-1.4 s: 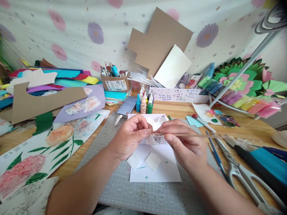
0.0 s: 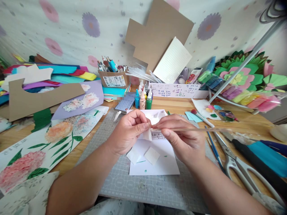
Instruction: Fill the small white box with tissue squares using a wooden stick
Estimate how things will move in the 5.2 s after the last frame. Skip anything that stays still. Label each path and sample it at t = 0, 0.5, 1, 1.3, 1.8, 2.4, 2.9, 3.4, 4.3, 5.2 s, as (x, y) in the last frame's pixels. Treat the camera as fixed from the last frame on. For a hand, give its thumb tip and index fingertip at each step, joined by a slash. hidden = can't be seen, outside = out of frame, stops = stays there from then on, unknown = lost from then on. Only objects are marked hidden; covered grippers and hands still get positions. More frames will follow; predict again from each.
wooden stick: (191, 130) (189, 129) (191, 129) (191, 129) (191, 128) (190, 128) (189, 127) (188, 125) (183, 127) (188, 108)
white tissue square: (146, 134) (147, 134) (148, 134) (148, 134) (148, 134) (148, 134) (149, 132) (148, 133) (152, 126) hidden
left hand: (153, 124)/(145, 124) (152, 123)/(144, 124) (153, 124)/(144, 125) (152, 124)/(145, 125) (153, 124)/(144, 125) (153, 125)/(145, 125) (152, 124)/(145, 125) (153, 124)/(146, 125) (150, 123)/(148, 130) (130, 113)/(133, 109)
right hand: (161, 129)/(156, 130) (161, 129)/(156, 131) (162, 129)/(158, 130) (161, 129)/(157, 130) (161, 129)/(158, 131) (161, 129)/(157, 132) (160, 128)/(156, 131) (161, 126)/(157, 130) (159, 126)/(154, 126) (173, 108)/(171, 111)

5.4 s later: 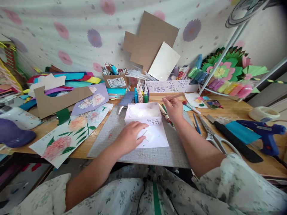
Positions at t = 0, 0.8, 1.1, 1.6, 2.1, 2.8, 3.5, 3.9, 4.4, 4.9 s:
wooden stick: (173, 98) (169, 99) (167, 100) (161, 104) (164, 104) (161, 102) (161, 103) (161, 103) (165, 102) (165, 104)
white tissue square: (136, 135) (139, 133) (135, 134) (135, 123) (142, 110) (139, 108) stops
left hand: (143, 134)/(148, 128) (138, 131)/(140, 132) (135, 137)/(135, 134) (139, 123)/(136, 122) (143, 116)/(145, 116) (140, 108)/(141, 116) (147, 113)/(145, 118) (144, 112)/(145, 114) (142, 110)/(145, 118) (141, 108)/(144, 117)
right hand: (164, 98)/(163, 100) (158, 101)/(158, 104) (157, 102)/(157, 105) (153, 105)/(153, 109) (151, 109)/(149, 109) (152, 107)/(150, 107) (152, 108)/(150, 108) (152, 107)/(150, 106) (154, 108)/(152, 106) (152, 110)/(149, 107)

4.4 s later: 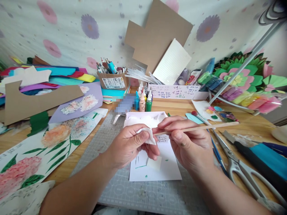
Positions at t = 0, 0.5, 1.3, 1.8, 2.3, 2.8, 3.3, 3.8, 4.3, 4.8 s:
wooden stick: (195, 128) (198, 132) (202, 133) (198, 132) (193, 126) (193, 126) (192, 125) (187, 123) (184, 123) (181, 121)
white tissue square: (148, 134) (147, 133) (149, 136) (150, 136) (150, 137) (149, 137) (150, 128) (152, 129) (152, 132) (148, 134)
left hand: (150, 132)/(155, 144) (150, 128)/(153, 142) (152, 132)/(154, 146) (154, 133)/(155, 143) (153, 131)/(152, 144) (154, 131)/(153, 144) (152, 130)/(143, 130) (150, 131)/(151, 131) (156, 133)/(149, 135) (152, 138)/(141, 141)
right hand: (173, 134)/(170, 132) (169, 136)/(167, 135) (170, 135)/(170, 134) (164, 133)/(162, 134) (167, 130)/(166, 132) (167, 131)/(167, 131) (169, 129)/(169, 131) (167, 126)/(166, 127) stops

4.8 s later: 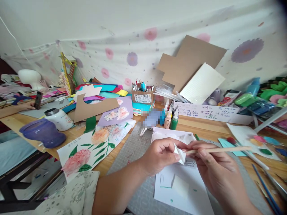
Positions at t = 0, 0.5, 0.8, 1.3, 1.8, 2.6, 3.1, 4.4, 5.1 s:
wooden stick: (217, 150) (221, 149) (223, 150) (226, 150) (236, 164) (238, 167) (237, 167) (231, 165) (226, 152)
white tissue square: (180, 155) (178, 148) (180, 151) (178, 150) (180, 155) (178, 157) (178, 157) (179, 157) (183, 154)
left hand: (185, 160)/(172, 160) (179, 151)/(169, 148) (185, 157)/(182, 144) (182, 148)/(176, 148) (184, 153)/(181, 156) (186, 158)/(181, 160) (186, 158)/(180, 160) (188, 159)/(180, 157) (186, 154)/(180, 153)
right hand: (199, 151)/(197, 151) (201, 148)/(200, 150) (200, 148)/(200, 151) (204, 148)/(202, 149) (206, 159)/(206, 160) (205, 163)/(203, 160) (201, 161)/(202, 159) (196, 158)/(195, 160) (200, 149)/(198, 150)

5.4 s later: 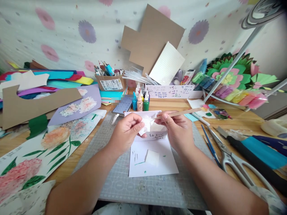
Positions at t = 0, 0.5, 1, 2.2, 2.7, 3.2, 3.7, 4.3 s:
wooden stick: (179, 113) (175, 112) (178, 113) (180, 113) (177, 118) (183, 123) stops
white tissue square: (145, 125) (140, 124) (143, 127) (140, 133) (145, 128) (143, 134) stops
left hand: (147, 123)/(142, 125) (144, 121)/(140, 123) (145, 124)/(140, 116) (149, 139)/(148, 124) (149, 127)/(146, 131) (149, 132)/(146, 137) (148, 134)/(144, 138) (148, 135)/(144, 139)
right hand: (162, 115)/(162, 117) (160, 115)/(160, 118) (162, 115)/(161, 116) (165, 114)/(163, 115) (163, 122)/(160, 123) (163, 127)/(160, 127) (162, 129)/(158, 128) (160, 130)/(155, 129)

